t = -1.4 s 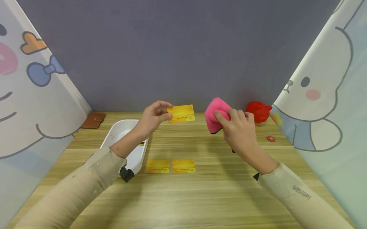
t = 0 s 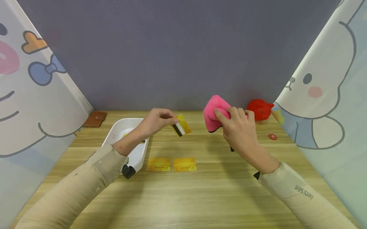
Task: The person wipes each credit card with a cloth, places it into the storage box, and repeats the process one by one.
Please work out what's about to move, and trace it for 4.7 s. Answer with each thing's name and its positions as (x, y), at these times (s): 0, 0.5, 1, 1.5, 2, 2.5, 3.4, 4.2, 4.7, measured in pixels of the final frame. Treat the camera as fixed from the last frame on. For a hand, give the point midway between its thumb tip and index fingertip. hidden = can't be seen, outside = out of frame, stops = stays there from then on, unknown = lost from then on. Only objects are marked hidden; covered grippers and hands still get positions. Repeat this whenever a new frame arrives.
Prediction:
pink cloth: (216, 113) (216, 105) (204, 104) (205, 113) (216, 110) (199, 108) (200, 112) (217, 112) (218, 112)
yellow credit card: (181, 125) (185, 120) (187, 112) (187, 117) (180, 113) (182, 115) (184, 117) (167, 115) (135, 114)
left hand: (177, 121) (181, 109) (183, 109) (182, 114) (170, 111) (181, 112) (181, 112) (155, 109) (125, 107)
right hand: (224, 113) (223, 106) (211, 105) (210, 115) (226, 110) (206, 111) (207, 113) (226, 113) (228, 113)

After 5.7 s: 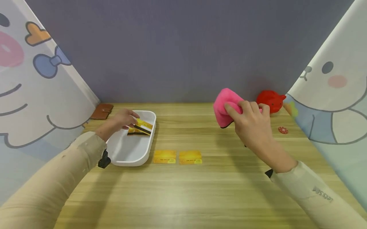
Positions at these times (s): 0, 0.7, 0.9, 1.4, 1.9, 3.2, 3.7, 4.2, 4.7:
yellow credit card: (143, 127) (142, 128) (142, 128) (141, 129) (137, 133) stops
yellow credit card: (165, 157) (165, 157) (165, 157) (165, 157) (165, 157) (167, 157) (168, 157) (170, 155) (179, 131)
left hand: (135, 121) (133, 121) (133, 121) (133, 120) (134, 119) (164, 155) (164, 154) (163, 156) (172, 135)

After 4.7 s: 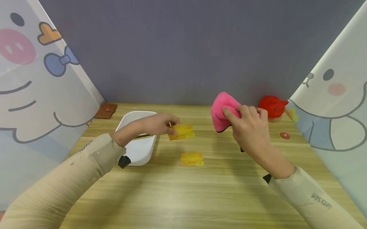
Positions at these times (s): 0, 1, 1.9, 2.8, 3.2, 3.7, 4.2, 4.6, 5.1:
pink cloth: (224, 111) (205, 106) (223, 105) (210, 110) (223, 111) (224, 111) (223, 110) (221, 110) (214, 103)
yellow credit card: (181, 132) hidden (190, 107) (192, 111) (191, 112) (193, 113) (190, 114) (189, 116) (192, 113)
left hand: (175, 135) (197, 106) (182, 102) (192, 108) (184, 106) (183, 107) (185, 111) (185, 110) (187, 106)
right hand: (234, 112) (211, 108) (231, 106) (215, 113) (230, 114) (233, 113) (232, 112) (231, 112) (222, 106)

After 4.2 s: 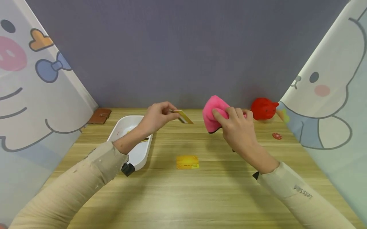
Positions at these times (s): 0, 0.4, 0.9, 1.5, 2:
pink cloth: (215, 113) (213, 113) (205, 107) (200, 111) (220, 106)
yellow credit card: (184, 118) (183, 119) (186, 117) (184, 114) (184, 110)
left hand: (178, 114) (178, 114) (181, 110) (184, 110) (173, 106)
right hand: (224, 115) (223, 114) (214, 109) (205, 113) (228, 107)

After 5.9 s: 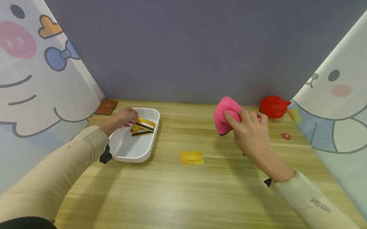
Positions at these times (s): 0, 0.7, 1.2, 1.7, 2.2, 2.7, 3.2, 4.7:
pink cloth: (227, 115) (226, 114) (224, 113) (223, 114) (223, 115) (222, 115) (223, 114) (217, 113)
yellow credit card: (192, 158) (192, 158) (192, 158) (192, 158) (194, 157) (195, 157) (194, 151) (199, 116)
left hand: (135, 117) (136, 116) (166, 113) (188, 157) (187, 160) (190, 159) (188, 153) (197, 112)
right hand: (236, 118) (236, 117) (234, 115) (232, 117) (233, 117) (231, 117) (231, 117) (223, 117)

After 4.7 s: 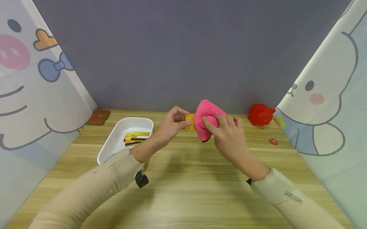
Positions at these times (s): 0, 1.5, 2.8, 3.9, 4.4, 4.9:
pink cloth: (208, 119) (210, 118) (220, 117) (201, 117) (206, 119) (220, 113)
yellow credit card: (191, 122) (190, 121) (186, 133) hidden (190, 121) (191, 122)
left hand: (189, 119) (182, 115) (182, 127) (190, 117) (190, 118) (183, 117)
right hand: (213, 123) (216, 120) (229, 120) (207, 119) (210, 122) (228, 113)

